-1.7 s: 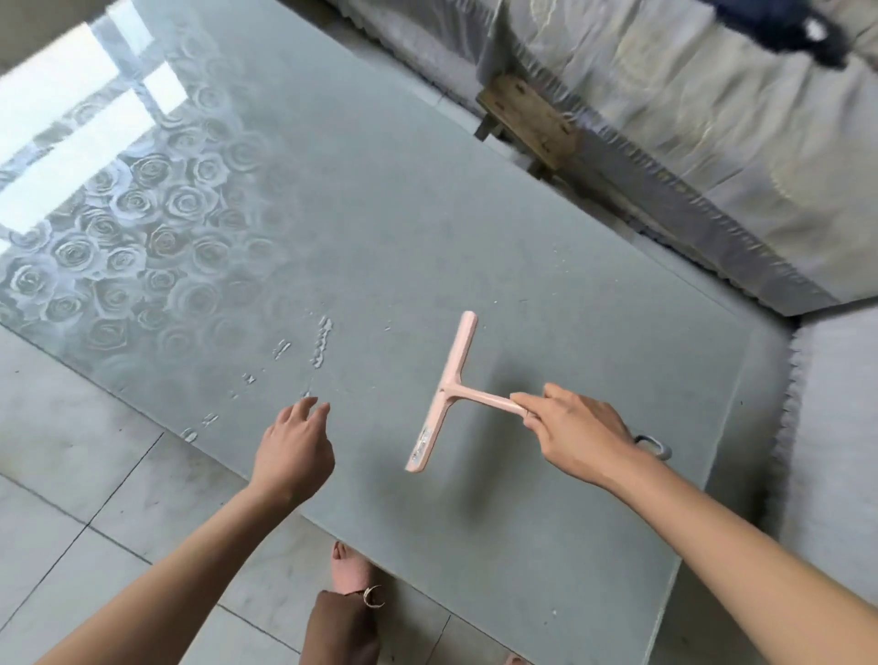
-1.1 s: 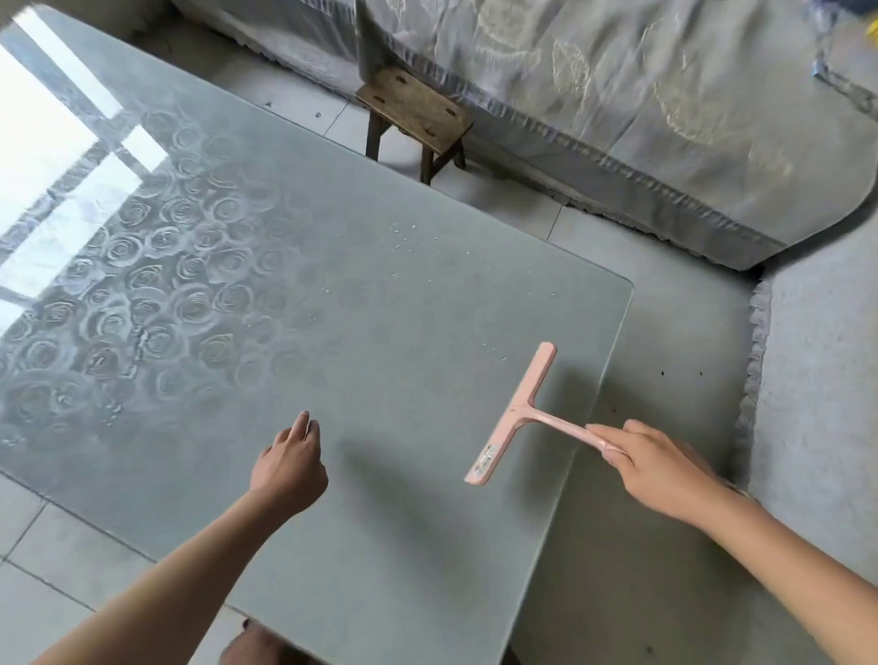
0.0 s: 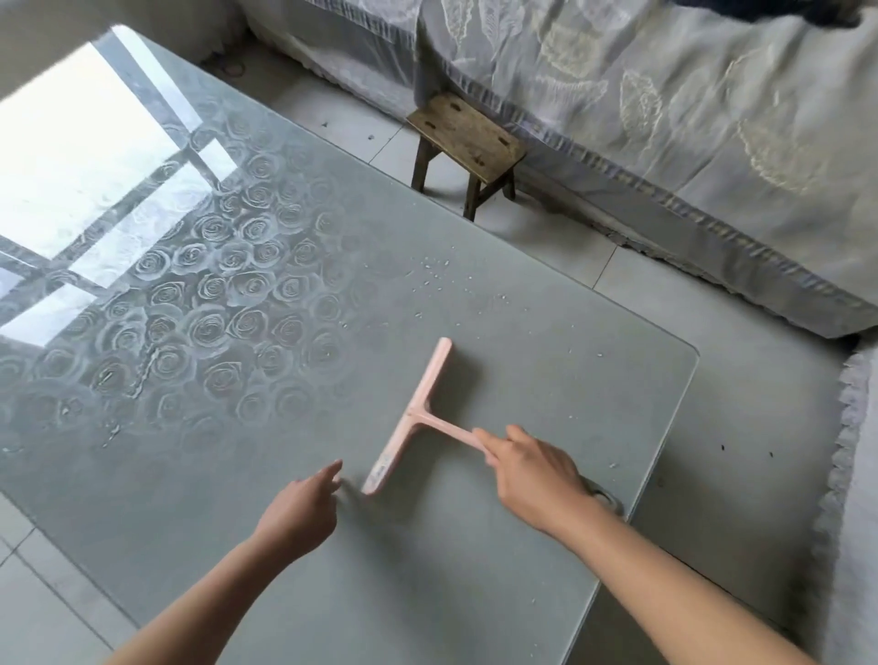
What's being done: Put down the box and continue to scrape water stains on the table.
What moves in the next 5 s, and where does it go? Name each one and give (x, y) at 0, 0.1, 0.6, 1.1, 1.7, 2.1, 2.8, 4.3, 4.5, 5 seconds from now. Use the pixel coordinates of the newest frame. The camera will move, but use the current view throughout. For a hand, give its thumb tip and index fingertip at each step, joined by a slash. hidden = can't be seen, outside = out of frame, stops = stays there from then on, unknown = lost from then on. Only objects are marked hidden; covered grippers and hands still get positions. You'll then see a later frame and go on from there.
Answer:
pink squeegee with grey handle: (440, 425) (435, 418) (538, 376) (580, 314) (516, 259) (391, 272) (382, 266) (393, 187) (317, 245) (299, 213)
left hand: (325, 490)/(339, 451) (314, 484)/(328, 447) (308, 430)/(316, 390) (347, 382)/(338, 342) (309, 371)/(298, 333) (288, 383)/(290, 337) (276, 392)/(292, 340) (271, 382)/(218, 353) (270, 384)/(219, 353) (266, 378)/(218, 347)
right hand: (490, 449)/(470, 422) (481, 432)/(461, 405) (594, 401)/(571, 376) (639, 314)/(608, 297) (561, 244)/(532, 241) (435, 255)/(409, 256) (431, 244)/(400, 243) (421, 143)/(400, 155) (348, 203)/(326, 216) (322, 167)/(304, 184)

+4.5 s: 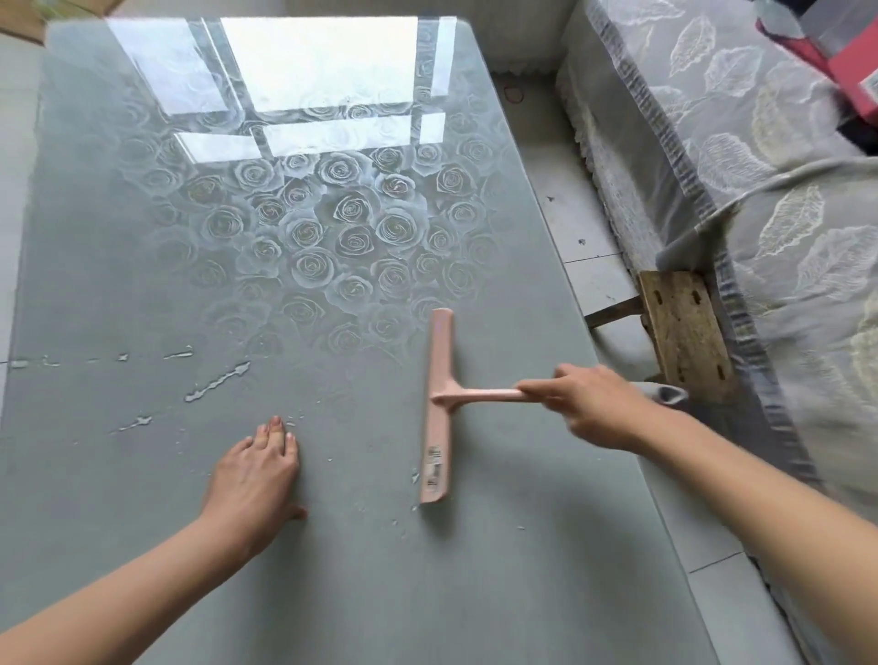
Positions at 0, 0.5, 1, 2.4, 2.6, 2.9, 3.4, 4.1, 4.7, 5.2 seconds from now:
pink squeegee with grey handle: (476, 395) (484, 342) (481, 376) (350, 465) (429, 568) (293, 476) outside outside outside outside
left hand: (312, 498)/(294, 415) (313, 492)/(298, 413) (311, 495)/(297, 416) (167, 485)/(209, 431) (118, 521)/(171, 467) (92, 537)/(158, 492) (133, 565)/(200, 516) outside outside outside
right hand: (546, 387)/(510, 374) (549, 325)/(515, 320) (541, 345)/(505, 346) (411, 520)/(390, 477) (484, 652)/(470, 590) (329, 558)/(330, 511) outside outside outside outside

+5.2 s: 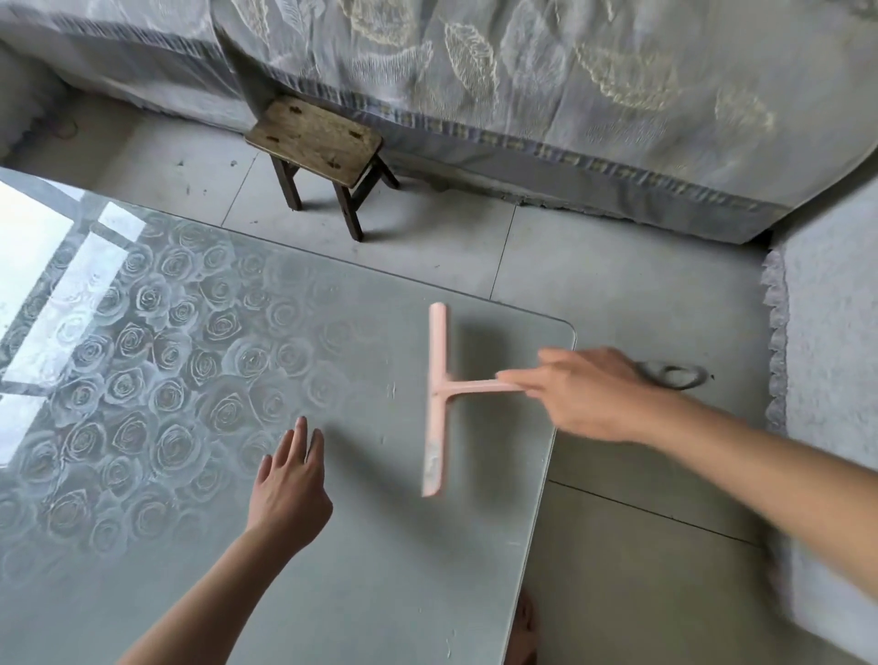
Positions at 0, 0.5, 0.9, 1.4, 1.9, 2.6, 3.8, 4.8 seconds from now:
pink squeegee with grey handle: (468, 387) (397, 361) (384, 342) (423, 297) (383, 265) (446, 327) (575, 476) (455, 528)
left hand: (305, 477)/(313, 418) (281, 474)/(306, 413) (273, 473)/(310, 413) (269, 471)/(309, 412) (269, 471)/(308, 412) (271, 469)/(308, 411) (355, 555)/(370, 482) (334, 590)/(350, 514)
right hand: (523, 378)/(488, 364) (445, 344)/(411, 340) (433, 326)/(400, 325) (461, 275)/(435, 279) (409, 233)/(391, 248) (497, 304)/(464, 294) (641, 464)/(596, 449) (524, 535)/(488, 511)

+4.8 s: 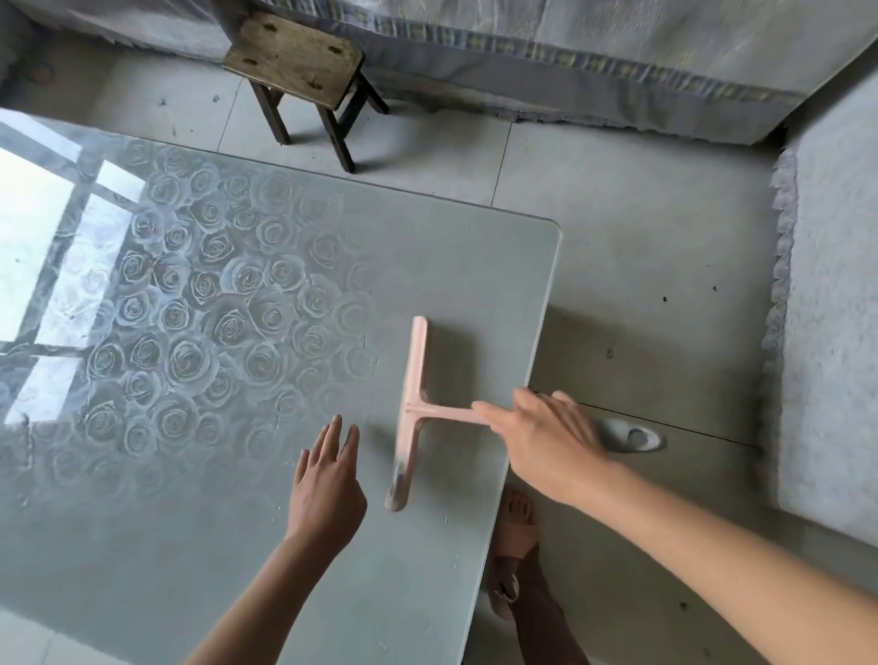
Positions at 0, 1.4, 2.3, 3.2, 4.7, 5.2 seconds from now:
pink squeegee with grey handle: (440, 411) (248, 445) (271, 497) (228, 522) (63, 529) (9, 534)
left hand: (336, 472)/(347, 410) (174, 577)/(164, 519) (82, 638)/(70, 589) (81, 638)/(81, 584) (47, 664)/(95, 617) outside/(118, 629)
right hand: (504, 413)/(471, 396) (291, 431)/(278, 426) (291, 505)/(286, 479) (256, 541)/(248, 508) (81, 541)/(80, 512) (30, 540)/(35, 514)

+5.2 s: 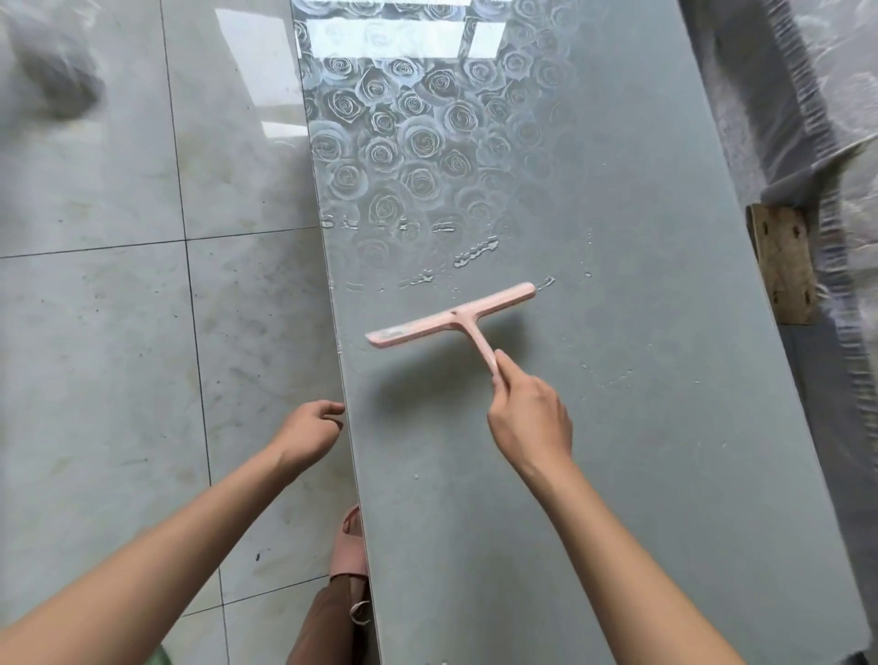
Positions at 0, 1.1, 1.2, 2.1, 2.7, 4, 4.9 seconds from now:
pink squeegee with grey handle: (476, 335) outside outside (447, 661) (442, 618) (386, 431) (399, 347)
left hand: (323, 432)/(344, 412) (358, 663)/(388, 620) (359, 660)/(385, 622) (303, 640)/(323, 603) (261, 602)/(287, 568) (283, 540)/(303, 505) (344, 514)/(375, 478)
right hand: (501, 372)/(497, 345) outside outside outside outside/(455, 616) (406, 492)/(389, 414) (419, 395)/(396, 322)

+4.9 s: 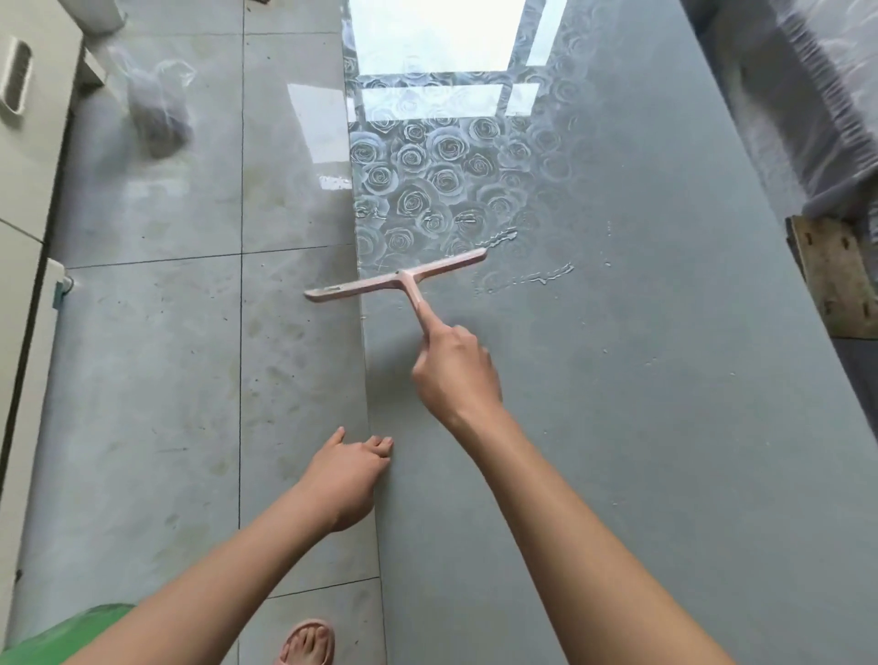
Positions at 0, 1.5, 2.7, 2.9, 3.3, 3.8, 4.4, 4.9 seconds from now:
pink squeegee with grey handle: (414, 293) (649, 402) (595, 437) (522, 377) (536, 376) (454, 280) (444, 304) (713, 469)
left hand: (358, 472)/(391, 447) (456, 385)/(478, 340) (399, 349)/(423, 311) (366, 353)/(376, 309) (348, 391)/(366, 399) (343, 381)/(360, 376) (322, 375)/(332, 358) (492, 385)/(489, 356)
right hand: (432, 342)/(412, 269) (687, 434)/(692, 444) (639, 467)/(640, 470) (554, 417)/(550, 420) (567, 409)/(567, 420) (478, 312)/(482, 321) (463, 343)/(466, 353) (752, 526)/(747, 529)

